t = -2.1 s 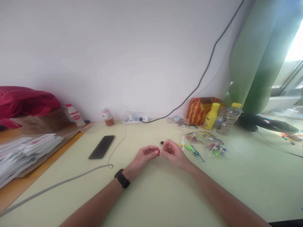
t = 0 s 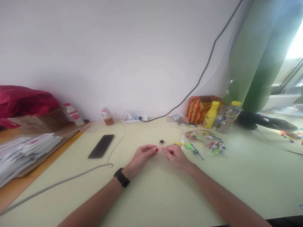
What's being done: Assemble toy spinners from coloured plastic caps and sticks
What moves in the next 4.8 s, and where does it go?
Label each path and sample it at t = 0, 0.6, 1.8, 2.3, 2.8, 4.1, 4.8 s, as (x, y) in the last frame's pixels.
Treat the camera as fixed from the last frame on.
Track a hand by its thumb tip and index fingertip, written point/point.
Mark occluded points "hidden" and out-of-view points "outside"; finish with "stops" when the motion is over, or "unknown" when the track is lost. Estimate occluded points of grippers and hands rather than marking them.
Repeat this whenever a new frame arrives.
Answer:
red toy spinner: (156, 150) (150, 143) (149, 142) (152, 143) stops
black spinner cap: (162, 141) (162, 141) (162, 141) (162, 141) (162, 141) (157, 154) (157, 151)
black spinner stick: hidden (168, 155) (166, 143) (166, 141) (165, 143) (162, 151) (155, 151)
left hand: (156, 149)/(158, 149) (148, 141)/(151, 143) (148, 143)/(148, 141) (153, 149)/(153, 144) (157, 155)/(158, 143) (160, 158)/(160, 153) (161, 155)/(162, 149)
right hand: (162, 148)/(172, 157) (173, 151)/(170, 153) (172, 145)/(169, 146) (173, 146)/(165, 144) (171, 148)/(163, 146) (169, 150)/(168, 154) (160, 150)/(158, 150)

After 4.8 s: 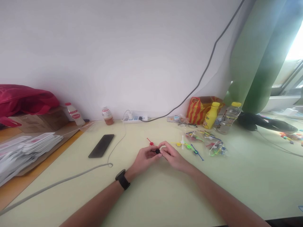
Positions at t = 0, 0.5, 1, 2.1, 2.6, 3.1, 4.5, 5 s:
black spinner stick: (155, 151) (157, 151) (158, 149) (156, 154) (158, 157) (160, 152) (159, 150) (158, 150)
left hand: (162, 155)/(162, 149) (160, 154)/(162, 150) (160, 154)/(161, 149) (159, 155)/(160, 153) (161, 155)/(163, 155) (159, 152)/(159, 150) (157, 149)/(158, 149) (156, 148)/(157, 151)
right hand: (160, 150)/(159, 150) (159, 153)/(161, 150) (162, 149)/(161, 148) (163, 152)/(161, 152) (163, 150)/(162, 149) (164, 148)/(162, 140) (163, 148)/(162, 148) (163, 148)/(162, 151)

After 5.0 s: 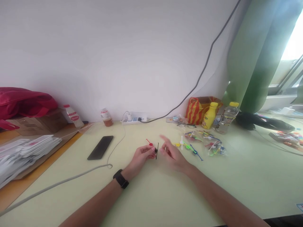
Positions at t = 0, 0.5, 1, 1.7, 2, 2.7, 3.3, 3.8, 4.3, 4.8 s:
black spinner cap: (156, 151) (156, 150) (153, 147) (154, 149) (155, 150) (144, 139) (141, 137) (144, 139) (143, 141) (141, 139)
black spinner stick: (157, 151) (157, 151) (154, 145) (156, 150) (157, 150) (145, 139) (142, 137) (145, 140) stops
left hand: (155, 149)/(156, 152) (154, 148)/(156, 151) (152, 145)/(155, 149) (153, 146)/(155, 152) (155, 147)/(155, 153) (144, 139)/(144, 138) (141, 136)/(140, 135) (144, 139)/(144, 137) (144, 139)/(143, 143) (141, 138)/(141, 138)
right hand: (162, 149)/(162, 152) (161, 148)/(166, 162) (163, 145)/(166, 157) (161, 149)/(158, 146) (163, 147)/(167, 157) (163, 146)/(168, 157) (163, 146)/(168, 156) (161, 156)/(163, 160) (160, 157)/(155, 155) (159, 156)/(154, 150)

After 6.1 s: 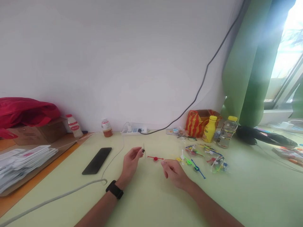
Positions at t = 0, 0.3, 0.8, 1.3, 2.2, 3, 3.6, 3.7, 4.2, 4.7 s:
red toy spinner: (155, 159) (155, 159) (155, 159) (155, 159) (155, 159) (161, 159) (154, 167) (156, 170) (163, 178) (159, 175)
black spinner cap: (143, 150) (145, 151) (144, 151) (141, 151) (147, 159) (152, 163) (152, 170) (152, 171) (152, 172) (153, 174)
black spinner stick: (144, 151) (146, 152) (145, 151) (141, 151) (148, 161) hidden hidden hidden hidden (151, 172)
yellow toy spinner: (179, 160) (179, 160) (179, 160) (177, 159) (175, 159) (164, 162) (159, 169) (160, 172) (167, 184) (165, 180)
white toy spinner: (183, 157) (183, 157) (183, 157) (183, 157) hidden (167, 158) (158, 164) (159, 166) (160, 167) (162, 168)
green toy spinner: (189, 163) (189, 163) (189, 163) (189, 163) hidden hidden (163, 168) (164, 170) (166, 173) (166, 173)
blue toy spinner: (196, 168) (196, 168) (196, 168) (196, 168) (195, 166) (180, 168) (168, 170) stops
left hand: (143, 150)/(142, 148) (145, 151)/(144, 149) (143, 150)/(143, 149) (136, 146)/(141, 150) (148, 156)/(148, 152) (157, 174)/(158, 156) (159, 174)/(161, 159) (160, 175)/(163, 160) (169, 185)/(170, 159) (173, 149)/(171, 144)
right hand: (162, 161)/(168, 178) (162, 161)/(168, 178) (162, 162)/(168, 178) (166, 163)/(165, 164) (173, 161)/(173, 158) (171, 160)/(170, 158) (162, 173)/(160, 169) (162, 173)/(160, 168) (177, 147)/(178, 145) (180, 133)/(179, 132)

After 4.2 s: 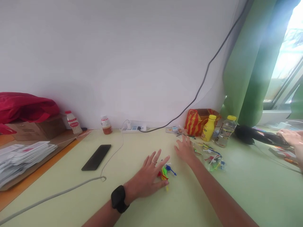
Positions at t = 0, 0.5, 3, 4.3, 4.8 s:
red toy spinner: (161, 176) (158, 171) stops
yellow toy spinner: (165, 182) (164, 175) stops
left hand: (167, 183)/(169, 157) (171, 148)/(170, 143) unknown
right hand: (175, 146)/(177, 144) (179, 132)/(178, 131) (134, 153)/(138, 152) unknown

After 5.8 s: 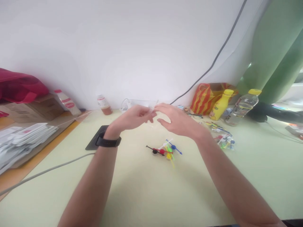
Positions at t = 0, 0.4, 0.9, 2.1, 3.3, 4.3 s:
small clear plastic bag: (152, 110) (155, 116) (154, 112) (168, 129) (174, 130) (160, 125)
left hand: (157, 115)/(153, 122) (157, 111)/(157, 125) (152, 112)/(167, 111) (169, 139)/(176, 137) (168, 138)/(182, 129) (160, 130)/(172, 124)
right hand: (162, 119)/(152, 116) (157, 119)/(154, 117) (161, 118)/(161, 119) (168, 159)/(155, 143) unknown

